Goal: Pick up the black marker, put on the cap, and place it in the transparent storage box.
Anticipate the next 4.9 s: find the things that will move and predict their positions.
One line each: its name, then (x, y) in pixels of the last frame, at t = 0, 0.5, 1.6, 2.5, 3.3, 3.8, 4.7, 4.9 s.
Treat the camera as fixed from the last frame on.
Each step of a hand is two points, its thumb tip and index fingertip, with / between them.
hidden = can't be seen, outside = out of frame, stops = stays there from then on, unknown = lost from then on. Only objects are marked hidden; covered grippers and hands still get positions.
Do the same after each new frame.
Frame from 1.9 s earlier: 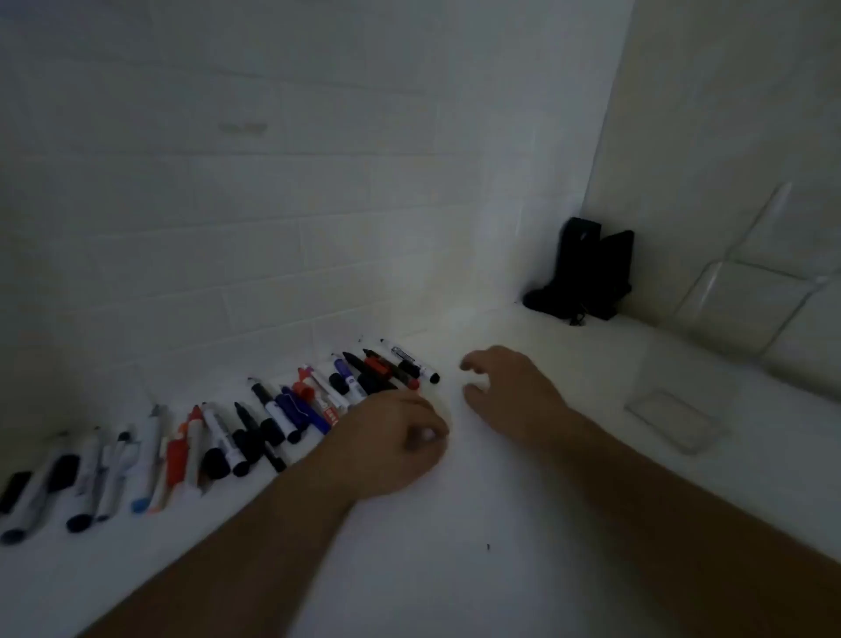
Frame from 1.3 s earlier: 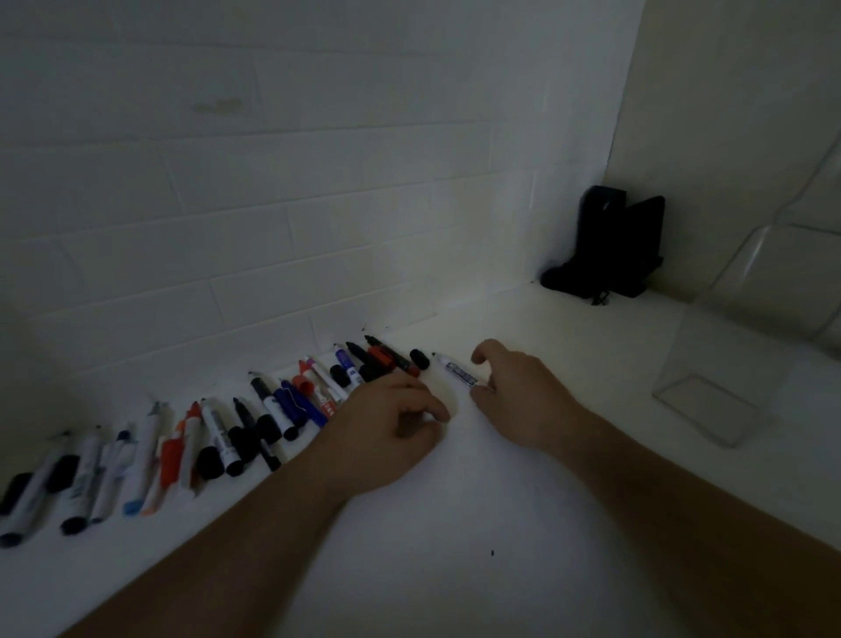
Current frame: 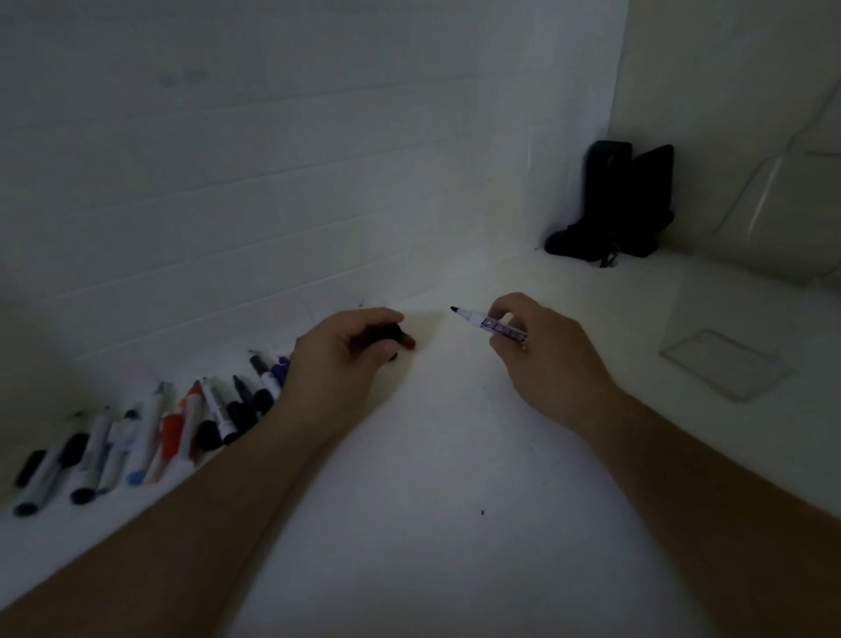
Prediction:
white-barrelled black marker: (490, 325) (471, 345) (474, 341) (469, 351) (473, 359) (764, 222) (592, 313) (592, 313)
short black cap: (384, 333) (409, 346) (392, 336) (431, 354) (444, 359) (754, 185) hidden hidden
transparent storage box: (769, 250) (769, 250) (769, 250) (769, 250) (769, 250) (809, 234) (659, 222) (659, 222)
left hand: (389, 344)/(399, 319) (411, 358)/(415, 333) (396, 352)/(388, 341) (414, 352)/(431, 348) (414, 367)/(422, 369) (453, 395)/(465, 392) (452, 399)/(462, 404) (441, 393)/(440, 404)
right hand: (495, 336)/(492, 323) (459, 344)/(473, 347) (464, 338)/(479, 345) (454, 353)/(480, 357) (448, 368)/(450, 369) (737, 209)/(753, 169) (571, 284)/(598, 228) (506, 294)/(512, 261)

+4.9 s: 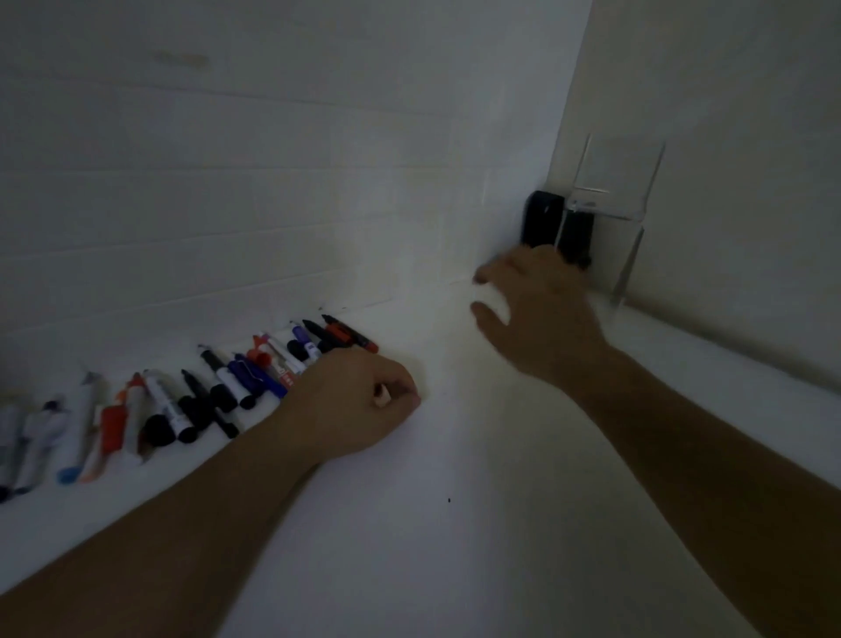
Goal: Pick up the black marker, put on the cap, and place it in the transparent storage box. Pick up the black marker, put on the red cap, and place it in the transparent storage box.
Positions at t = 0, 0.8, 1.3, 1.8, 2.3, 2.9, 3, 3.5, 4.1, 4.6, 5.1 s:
slim black marker: (350, 332) (420, 354) (451, 339) (449, 341) (444, 332) (427, 356) (429, 355) (431, 368) (450, 345) (585, 251) (545, 339)
red cap with clip: (338, 334) (338, 334) (338, 334) (361, 329) (360, 334) (384, 355) (385, 354) (391, 367) (420, 339) (577, 219) (554, 294)
left hand: (413, 393)/(410, 404) (354, 344)/(343, 367) (333, 312)/(368, 318) (360, 326)/(358, 321) (369, 344)/(370, 326) (388, 361)/(394, 341) (389, 360)/(396, 340) (398, 374)/(407, 361) (400, 361)/(406, 348) (431, 412)/(445, 408) (436, 416)/(449, 417)
right hand: (476, 308)/(481, 281) (416, 365)/(436, 375) (437, 342)/(450, 327) (443, 344)/(444, 349) (445, 337)/(437, 326) (421, 360)/(417, 351) (420, 358)/(418, 352) (406, 369)/(411, 372) (438, 346)/(424, 331) (570, 236)/(579, 214) (574, 275)/(561, 273)

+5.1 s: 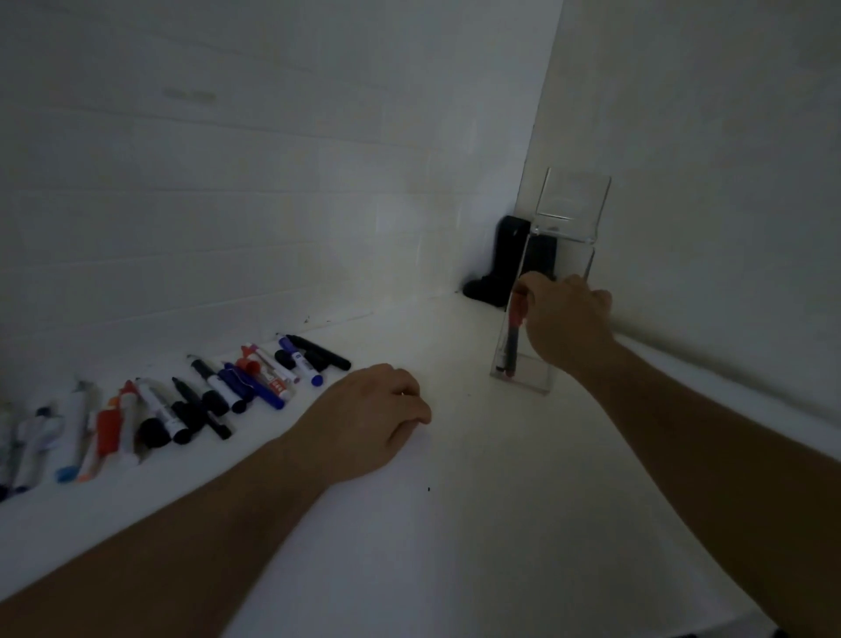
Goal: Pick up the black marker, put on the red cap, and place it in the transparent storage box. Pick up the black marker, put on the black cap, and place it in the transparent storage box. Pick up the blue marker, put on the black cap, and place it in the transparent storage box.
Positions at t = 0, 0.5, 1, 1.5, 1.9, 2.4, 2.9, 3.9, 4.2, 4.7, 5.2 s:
slim black marker: (321, 351) (321, 351) (344, 357) (397, 335) (407, 324) (387, 355) (388, 360) (389, 362) (470, 265) (541, 318) (525, 340)
black cap with clip: (315, 359) (315, 359) (315, 359) (321, 361) (333, 319) (315, 343) (339, 358) (359, 354) (443, 248) (538, 267) (530, 280)
left hand: (414, 415)/(426, 417) (333, 355)/(346, 349) (274, 338)/(289, 333) (338, 362)/(334, 337) (359, 318)/(361, 313) (317, 348)/(329, 329) (346, 364)/(359, 351) (355, 356)/(352, 333) (375, 372)/(380, 348) (414, 418)/(422, 412) (407, 414)/(415, 411)
right hand: (534, 289)/(523, 288) (416, 353)/(396, 334) (366, 360)/(369, 352) (397, 342)/(400, 339) (408, 336)/(405, 333) (381, 354)/(383, 363) (376, 358)/(382, 366) (374, 356)/(371, 358) (450, 269)/(450, 256) (541, 286)/(536, 253) (549, 290)/(538, 256)

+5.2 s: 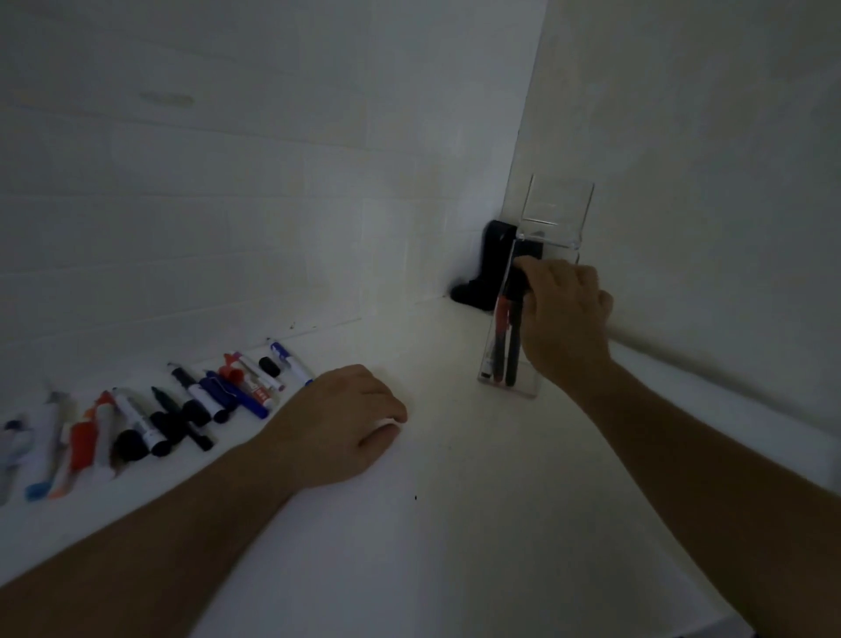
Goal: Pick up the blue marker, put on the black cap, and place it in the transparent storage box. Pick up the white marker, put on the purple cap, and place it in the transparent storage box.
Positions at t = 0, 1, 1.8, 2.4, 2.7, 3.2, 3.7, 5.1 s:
black cap with clip: (518, 285) (518, 314) (518, 314) (518, 314) (518, 314) (518, 314) (518, 314) hidden
blue and white marker: (289, 360) (379, 343) (378, 338) (367, 358) (366, 362) (369, 369) (366, 373) (517, 353)
small black cap: (269, 366) hidden (297, 339) (313, 353) (322, 361) (327, 369) (331, 372) hidden
left hand: (394, 421)/(403, 418) (270, 354)/(272, 336) (303, 345)/(310, 339) (317, 367)/(323, 354) (333, 370)/(334, 357) (337, 376)/(342, 367) (344, 379)/(347, 366) (361, 403)/(385, 404)
right hand: (536, 295)/(525, 261) (376, 367)/(388, 372) (384, 364)/(366, 329) (364, 360)/(354, 350) (360, 363)/(353, 358) (359, 372)/(352, 367) (361, 375)/(355, 369) (527, 314)/(515, 271)

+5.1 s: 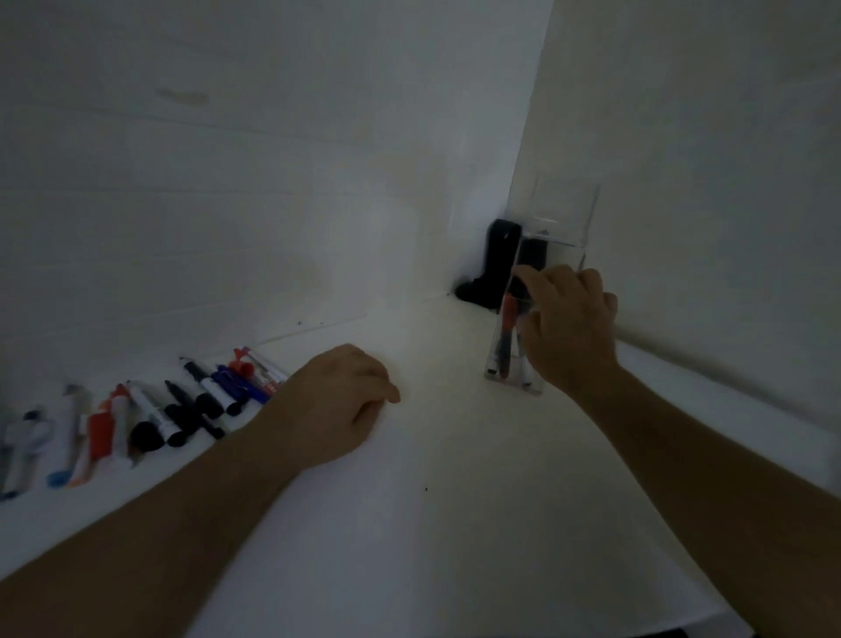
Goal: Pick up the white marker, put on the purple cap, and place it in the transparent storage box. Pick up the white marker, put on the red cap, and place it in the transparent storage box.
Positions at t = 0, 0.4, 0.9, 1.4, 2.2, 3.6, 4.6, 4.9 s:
white marker with purple band: (267, 364) (267, 364) (301, 357) (404, 368) (388, 345) (383, 369) (529, 340) (526, 342)
small whitish cap: hidden hidden hidden hidden (337, 345) (364, 369) (524, 309) (523, 313)
left hand: (373, 396)/(396, 397) (201, 340)/(243, 298) (269, 348)/(274, 346) (301, 368)/(310, 368) (331, 345)/(341, 346) (371, 371)/(368, 362) (389, 411)/(405, 412) (391, 415)/(407, 418)
right hand: (537, 310)/(525, 268) (331, 391)/(305, 367) (318, 372)/(338, 382) (420, 387)/(406, 353) (401, 350)/(393, 344) (389, 367)/(378, 361) (556, 303)/(529, 293) (550, 303)/(528, 293)

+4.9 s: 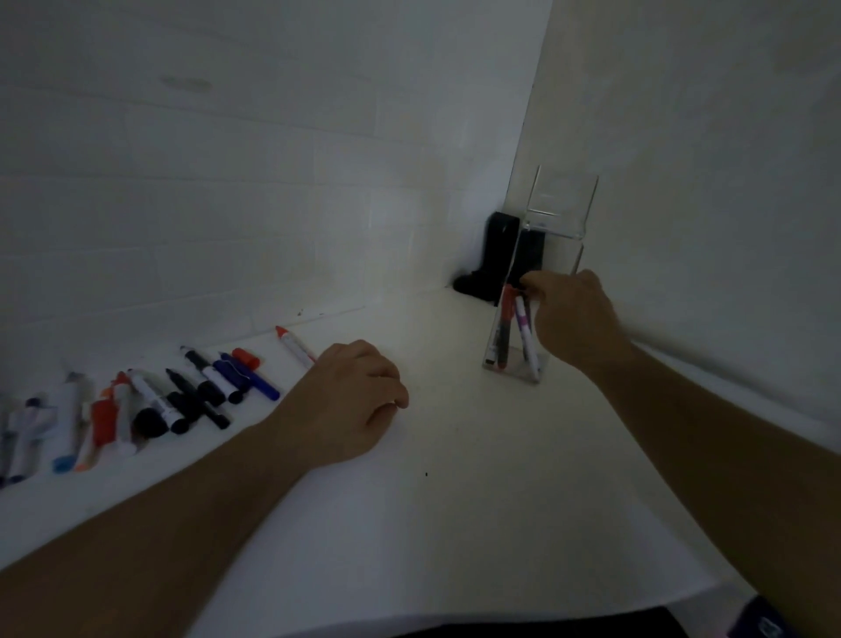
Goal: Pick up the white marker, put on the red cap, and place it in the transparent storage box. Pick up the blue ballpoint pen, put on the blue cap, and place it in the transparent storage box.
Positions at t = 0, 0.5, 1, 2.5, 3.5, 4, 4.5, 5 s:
white marker with red tip: (296, 346) (296, 337) (366, 346) (376, 350) (440, 294) (533, 286) (531, 306) hidden
short red cap: (246, 358) (246, 358) hidden (340, 349) (419, 280) (527, 258) (527, 278) hidden
left hand: (389, 404)/(405, 406) (182, 317)/(232, 298) (261, 357)/(262, 339) (344, 357)/(344, 351) (338, 353)/(362, 310) (394, 397)/(430, 385) (384, 388)/(412, 384) (210, 319)/(257, 304)
right hand: (546, 295)/(524, 286) (299, 368)/(293, 360) (370, 353)/(389, 364) (366, 349)/(360, 349) (427, 294)/(420, 281) (530, 270)/(535, 258) (532, 292)/(540, 259) (319, 371)/(307, 345)

